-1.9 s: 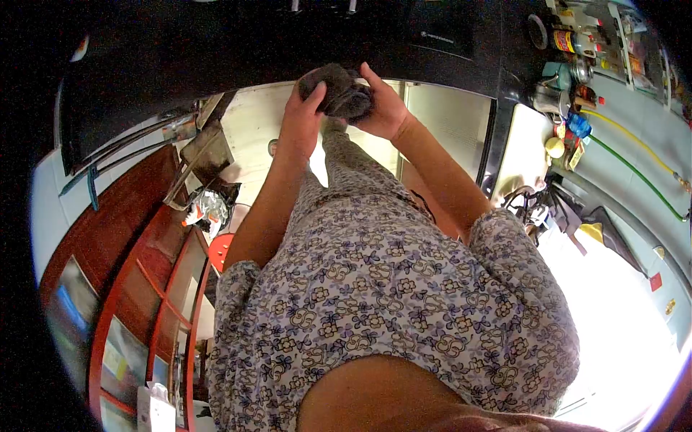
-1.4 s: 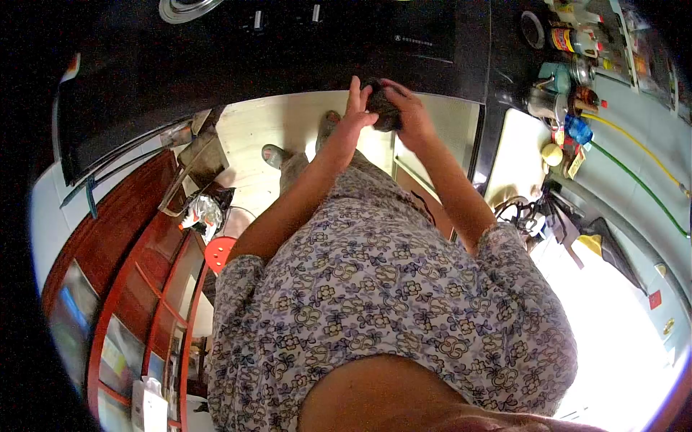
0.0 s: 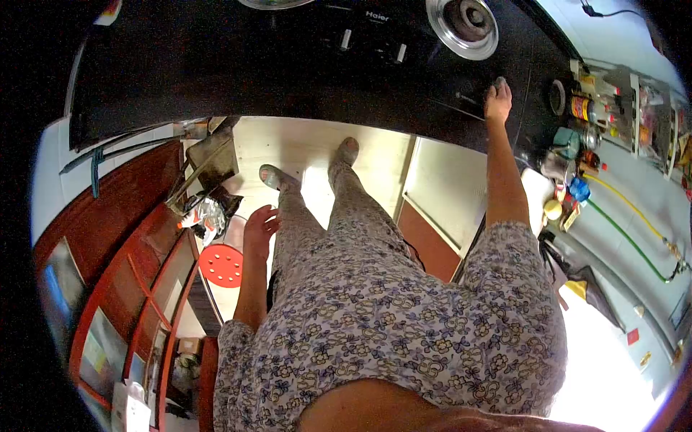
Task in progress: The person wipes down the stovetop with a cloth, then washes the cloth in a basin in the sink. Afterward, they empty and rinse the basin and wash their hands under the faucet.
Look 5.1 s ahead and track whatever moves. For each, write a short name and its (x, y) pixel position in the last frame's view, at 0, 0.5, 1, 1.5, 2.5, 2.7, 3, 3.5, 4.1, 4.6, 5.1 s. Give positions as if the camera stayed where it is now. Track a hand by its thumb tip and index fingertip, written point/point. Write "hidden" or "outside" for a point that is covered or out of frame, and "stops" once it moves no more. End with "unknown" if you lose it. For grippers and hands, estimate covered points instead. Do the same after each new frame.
dark gray cloth: (497, 86) (327, 67) (287, 4) (219, 49) outside (278, 1) (208, 7) (190, 57) (226, 14) (176, 97) (227, 86)
left hand: (263, 211)/(269, 206) (251, 204)/(256, 196) (233, 232)/(240, 226) (226, 230)/(234, 223) (228, 233)/(236, 227) (238, 230)/(243, 223) (231, 229)/(238, 222) (237, 231)/(242, 224) (251, 222)/(259, 217) (234, 234)/(242, 226) (227, 243)/(234, 235)
right hand: (491, 87)/(500, 80) (331, 95)/(335, 61) (290, 8)/outside (222, 69)/(219, 46) outside (269, 17)/outside (210, 11)/outside (201, 51)/(192, 42) (235, 20)/(223, 9) (189, 93)/(170, 97) (233, 112)/(224, 87)

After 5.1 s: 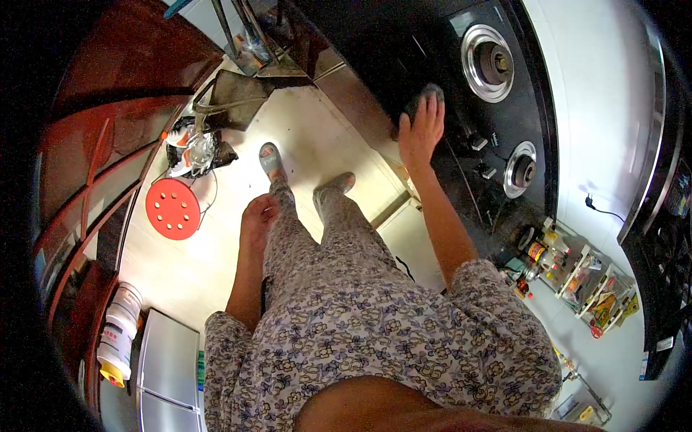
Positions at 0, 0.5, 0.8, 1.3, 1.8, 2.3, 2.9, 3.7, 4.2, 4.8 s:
dark gray cloth: (425, 100) (395, 48) (456, 82) (489, 105) (358, 82) (451, 157) (293, 16) (351, 47) outside outside
left hand: (263, 200)/(269, 195) (264, 211)/(268, 203) (259, 213)/(264, 207) (262, 214)/(267, 207) (272, 207)/(276, 202) (263, 213)/(267, 203) (242, 221)/(246, 214) (223, 208)/(230, 203) (212, 203)/(220, 198) (204, 214)/(211, 209)
right hand: (404, 117)/(423, 98) (392, 52)/(401, 37) (445, 77)/(455, 75) (492, 100)/(500, 94) (375, 97)/(371, 83) (437, 172)/(452, 156) (321, 26)/(314, 10) (365, 74)/(361, 58) outside outside

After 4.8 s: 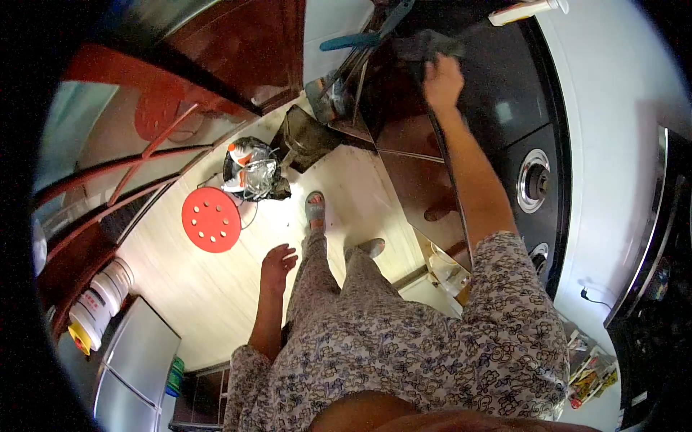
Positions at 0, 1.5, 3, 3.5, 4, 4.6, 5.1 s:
dark gray cloth: (429, 48) (211, 215) outside outside outside outside outside
left hand: (282, 249)/(287, 245) (295, 366)/(296, 357) outside outside outside outside outside
right hand: (429, 67)/(439, 59) (187, 128)/(193, 100) outside outside outside outside (223, 425)/(226, 428)

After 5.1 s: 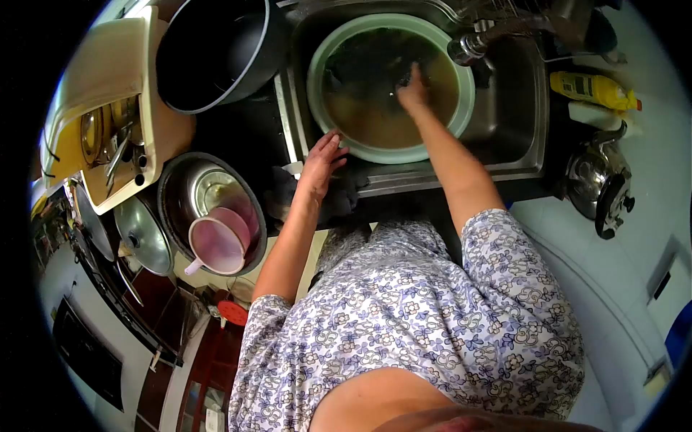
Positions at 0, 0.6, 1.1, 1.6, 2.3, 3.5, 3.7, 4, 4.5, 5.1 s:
dark gray cloth: (373, 63) (378, 95) (393, 98) (395, 83) (383, 98) (373, 98) (372, 100) (392, 93) (375, 98) (389, 98)
left hand: (336, 135)/(335, 131) (355, 79)/(361, 86) (370, 83)/(383, 83) (364, 80)/(366, 82) (364, 84)/(375, 80) (365, 78)/(378, 81) (352, 96)/(373, 85) (364, 83)/(373, 83) (352, 87)/(370, 86) (356, 89)/(362, 91)
right hand: (398, 89)/(412, 65) (373, 104)/(379, 95) (382, 78)/(389, 82) (415, 74)/(419, 78) (375, 85)/(380, 84) (358, 135)/(375, 130) (357, 117)/(367, 109) (399, 83)/(407, 81) (373, 118)/(374, 112) (407, 87)/(412, 79)

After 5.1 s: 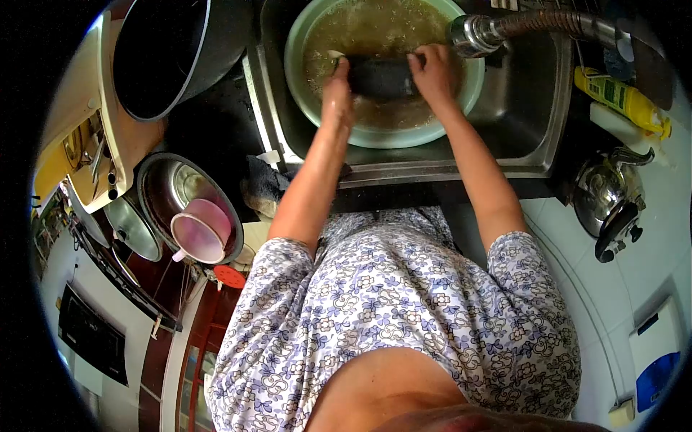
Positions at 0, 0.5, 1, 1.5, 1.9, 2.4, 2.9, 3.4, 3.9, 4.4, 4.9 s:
dark gray cloth: (381, 77) (352, 91) (383, 85) (372, 84) (371, 75) (368, 74) (372, 85) (364, 76) (369, 82) (357, 79) (358, 100)
left hand: (344, 61)/(353, 62) (349, 61)/(358, 58) (355, 61)/(373, 62) (356, 58)/(366, 61) (352, 68)/(371, 66) (338, 59)/(361, 61) (353, 63)/(371, 61) (344, 60)/(357, 58) (354, 63)/(365, 60) (329, 68)/(344, 69) (355, 64)/(370, 67)
right hand: (407, 59)/(414, 50) (341, 111)/(339, 89) (385, 51)/(391, 53) (378, 101)/(365, 79) (363, 78)/(372, 68) (375, 91)/(376, 79) (370, 69)/(378, 71) (381, 74)/(377, 67) (367, 65)/(376, 68) (379, 87)/(373, 66) (344, 136)/(341, 108)

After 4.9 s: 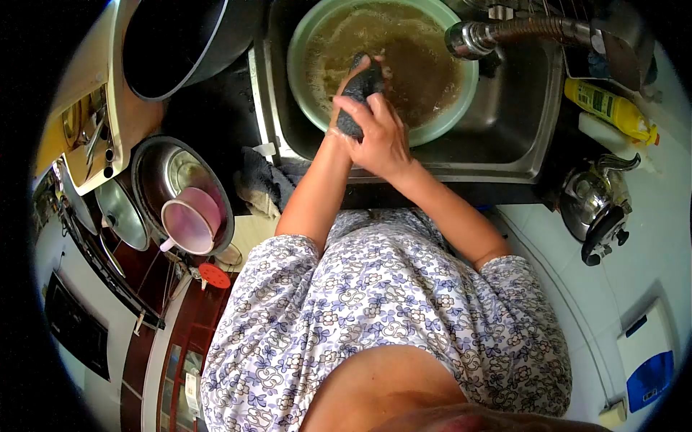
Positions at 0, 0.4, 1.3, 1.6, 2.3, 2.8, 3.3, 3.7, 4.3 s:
dark gray cloth: (360, 95) (385, 88) (366, 104) (389, 77) (374, 91) (386, 87) (388, 84) (386, 98) (387, 83)
left hand: (359, 62)/(373, 66) (369, 64)/(384, 67) (364, 68)/(375, 82) (369, 55)/(384, 63) (361, 70)/(378, 74) (363, 57)/(377, 69) (349, 74)/(352, 74) (362, 70)/(386, 76) (357, 62)/(372, 65)
right hand: (344, 127)/(344, 100) (380, 62)/(384, 67) (358, 125)/(358, 101) (383, 79)/(390, 72) (385, 103)/(373, 85) (376, 91)/(386, 85) (405, 95)/(411, 78) (384, 125)/(377, 106) (411, 66)/(403, 74)

